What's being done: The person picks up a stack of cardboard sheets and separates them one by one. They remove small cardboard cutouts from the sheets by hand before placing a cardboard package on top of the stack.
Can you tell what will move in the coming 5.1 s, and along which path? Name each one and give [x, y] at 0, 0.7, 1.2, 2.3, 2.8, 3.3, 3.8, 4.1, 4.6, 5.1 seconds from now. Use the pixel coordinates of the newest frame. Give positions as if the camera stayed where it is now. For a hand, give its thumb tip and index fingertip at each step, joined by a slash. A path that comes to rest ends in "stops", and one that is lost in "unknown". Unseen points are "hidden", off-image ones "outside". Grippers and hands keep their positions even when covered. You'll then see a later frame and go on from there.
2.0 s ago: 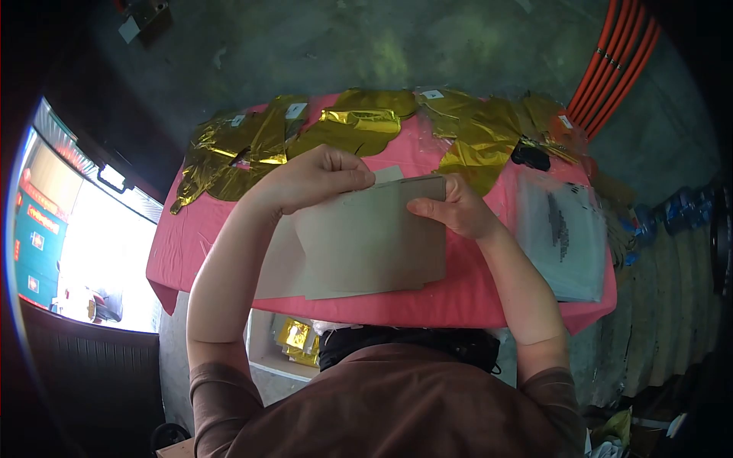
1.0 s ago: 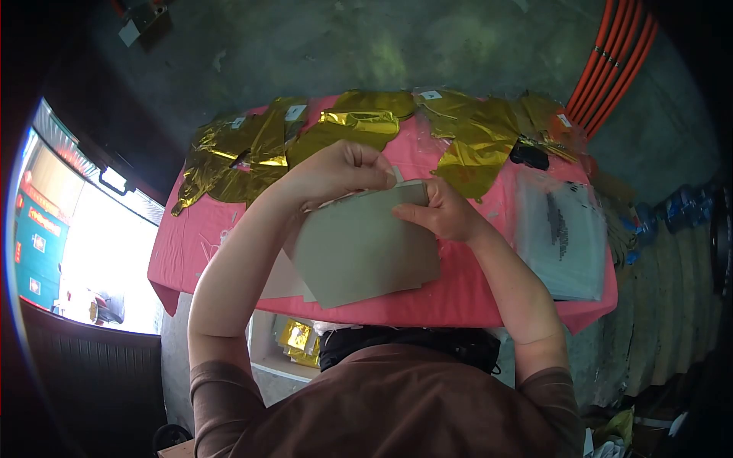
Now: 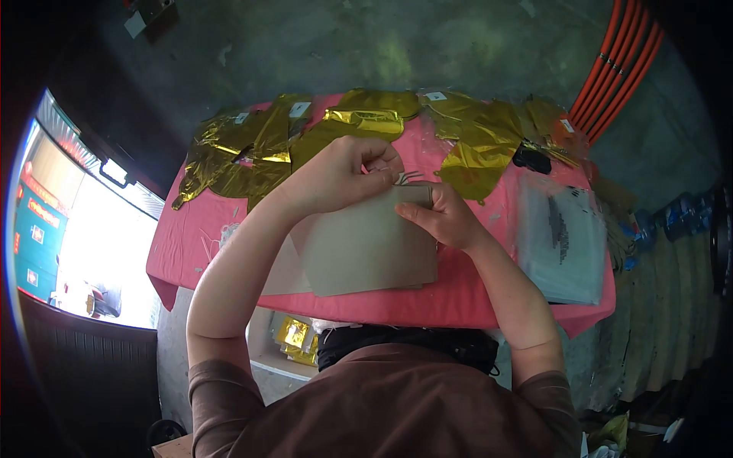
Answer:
stack of grey cardboard sheets: [366, 240] [365, 245] [360, 246] [358, 245] [365, 243] [359, 244] [366, 244] [367, 245] [401, 184] [349, 193]
left hand: [391, 176]/[391, 177] [385, 184]/[383, 182] [374, 191]/[374, 189] [357, 186]/[354, 185] [336, 181]/[335, 180] [360, 197]/[359, 195] [337, 182]/[336, 186] [333, 174]/[331, 177] [334, 245]/[344, 240] [342, 234]/[350, 233]
right hand: [400, 209]/[397, 215] [398, 209]/[397, 212] [401, 213]/[396, 212] [402, 215]/[396, 210] [411, 216]/[405, 215] [407, 217]/[402, 214] [416, 220]/[410, 218] [419, 219]/[412, 216] [462, 180]/[461, 168] [419, 199]/[414, 191]

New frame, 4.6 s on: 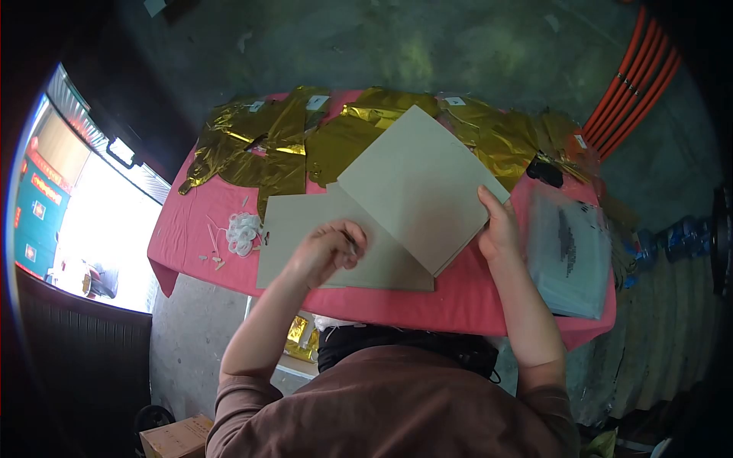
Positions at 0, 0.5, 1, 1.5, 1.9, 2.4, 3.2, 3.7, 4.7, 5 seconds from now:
stack of grey cardboard sheets: [424, 187] [358, 192] [314, 231] [312, 277] [185, 208] [190, 232] [191, 224] [187, 236] [187, 236] hidden
grey cardboard sheets with hang slot: [315, 229] [315, 229] [315, 229] [315, 229] [315, 229] [315, 229] [315, 229] [285, 240] [181, 216] [199, 233]
left hand: [351, 243]/[361, 238] [360, 232]/[367, 232] [275, 216]/[305, 216] [299, 257]/[314, 252] [159, 239]/[168, 228] [167, 251]/[175, 257] [217, 229]/[204, 233] [267, 217]/[257, 214] [143, 199]/[148, 203] [171, 204]/[171, 205]
right hand: [482, 187]/[480, 175] [439, 203]/[433, 194] [439, 214]/[427, 201] [413, 226]/[402, 217] [420, 220]/[411, 220] [420, 235]/[411, 235] [422, 236]/[423, 221] [415, 240]/[426, 202] unknown

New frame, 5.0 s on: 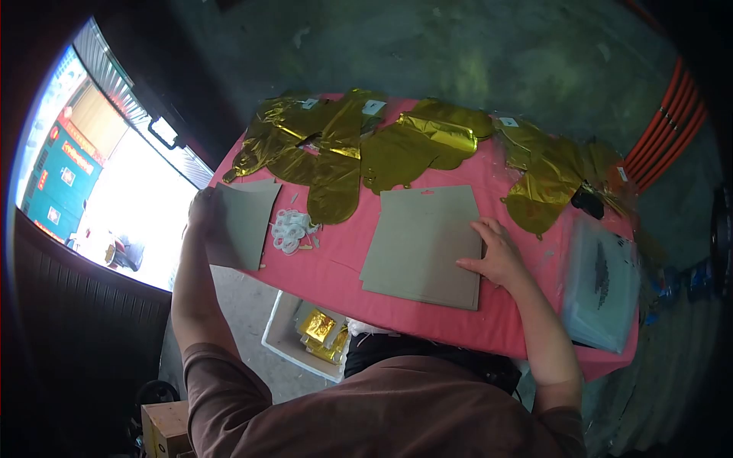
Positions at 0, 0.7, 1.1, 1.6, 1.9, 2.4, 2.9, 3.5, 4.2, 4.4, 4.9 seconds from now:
bundle of grey cardboard sheets: hidden [427, 253] [428, 249] [432, 231] [418, 227] [426, 232] [426, 232] [433, 243] [433, 244] [438, 206] [443, 236]
left hand: [214, 191]/[214, 192] [390, 237]/[377, 220] [389, 226]/[379, 219] [391, 212]/[387, 206] [360, 200]/[357, 203] [458, 295]/[467, 287] [394, 237]/[385, 217] [382, 230]/[378, 224] [399, 232]/[396, 211] [399, 215]/[393, 187] [397, 235]/[393, 210]
right hand: [464, 264]/[476, 225] [463, 263]/[477, 217] [468, 260]/[477, 212] [484, 234]/[496, 202] [504, 223]/[509, 210] [507, 261]/[501, 271] [514, 254]/[517, 239] [477, 270]/[488, 256] [478, 268]/[487, 251] [484, 246]/[489, 227] [487, 246]/[487, 225]

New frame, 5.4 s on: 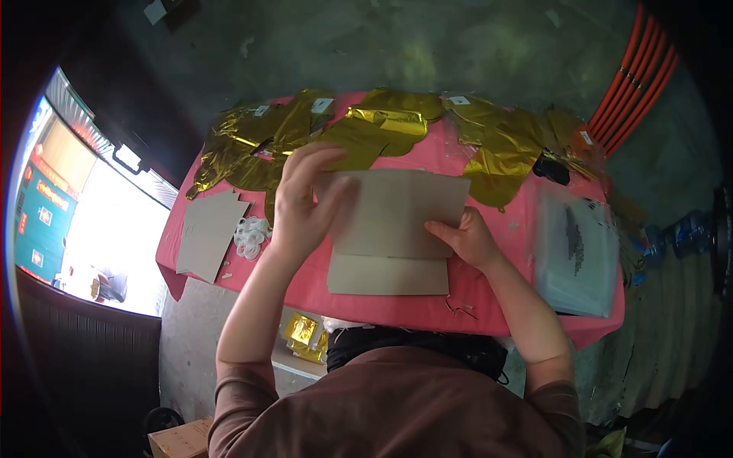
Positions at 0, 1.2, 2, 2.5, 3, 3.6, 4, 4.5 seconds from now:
left hand: [335, 171]/[327, 144] [391, 163]/[380, 168] [377, 167]/[380, 165] [385, 168]/[377, 168] [381, 168]/[379, 166] [368, 166]/[369, 157] [371, 170]/[368, 164] [369, 170]/[369, 164]
right hand: [430, 224]/[424, 218] [440, 228]/[435, 222] [441, 230]/[437, 229] stops

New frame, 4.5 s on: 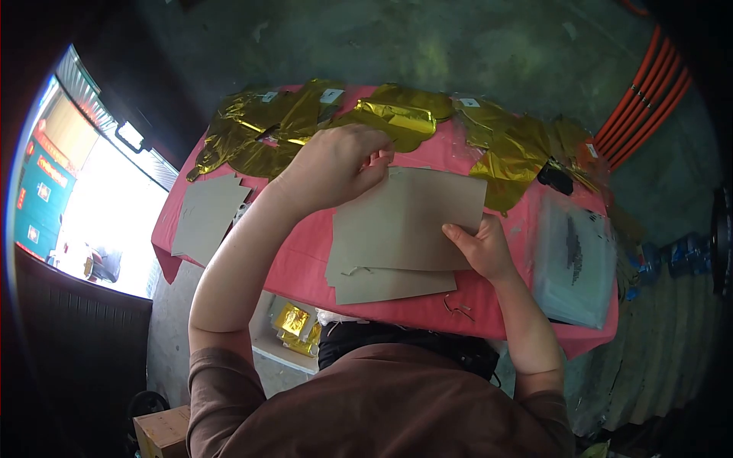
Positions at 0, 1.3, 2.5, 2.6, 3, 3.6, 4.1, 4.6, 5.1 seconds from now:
bundle of grey cardboard sheets: [412, 220] [404, 223] [403, 227] [403, 227] [404, 227] [404, 229] [402, 230] [399, 232] [405, 227]
left hand: [381, 162]/[381, 156] [382, 164]/[380, 157] [380, 173]/[378, 166] [379, 176]/[378, 169] [383, 167]/[377, 163] [389, 159]/[385, 156] [429, 174]/[429, 173] [421, 180]/[421, 175] [332, 162]/[329, 159]

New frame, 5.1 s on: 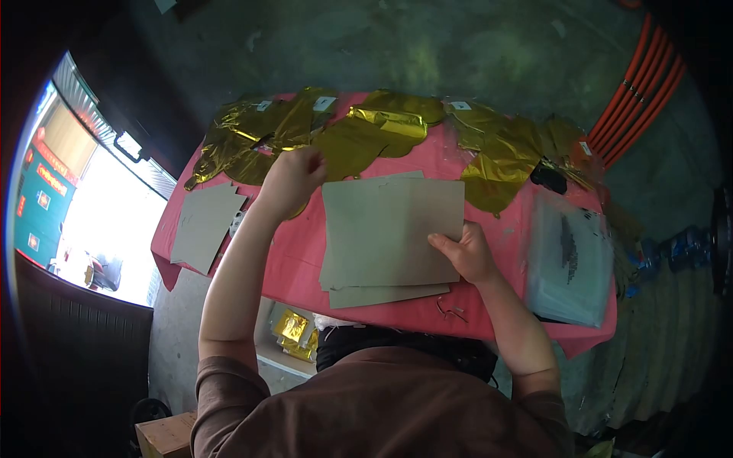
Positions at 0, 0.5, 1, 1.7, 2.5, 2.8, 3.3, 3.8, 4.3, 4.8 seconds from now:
bundle of grey cardboard sheets: [394, 231] [378, 221] [196, 219] [204, 221] stops
bundle of grey cardboard sheets: hidden hidden [380, 248] [380, 248] [381, 244] [380, 244] [382, 228] [384, 211] [397, 215] [387, 228]
left hand: [322, 169]/[319, 167] [331, 239]/[335, 230] [176, 234]/[181, 235] [300, 243]/[290, 230] [337, 221]/[332, 201] [331, 221]/[329, 203] [323, 205]/[328, 198] [329, 208]/[324, 188] [381, 189]/[382, 172] [396, 175]/[397, 169]
right hand: [434, 235]/[428, 232] [429, 233]/[426, 214] [424, 234]/[415, 221] [419, 258]/[430, 206] [419, 260]/[429, 207] [417, 260]/[429, 209] [422, 226]/[439, 191] [441, 214]/[439, 201] [419, 209]/[421, 195] [419, 210]/[413, 202]

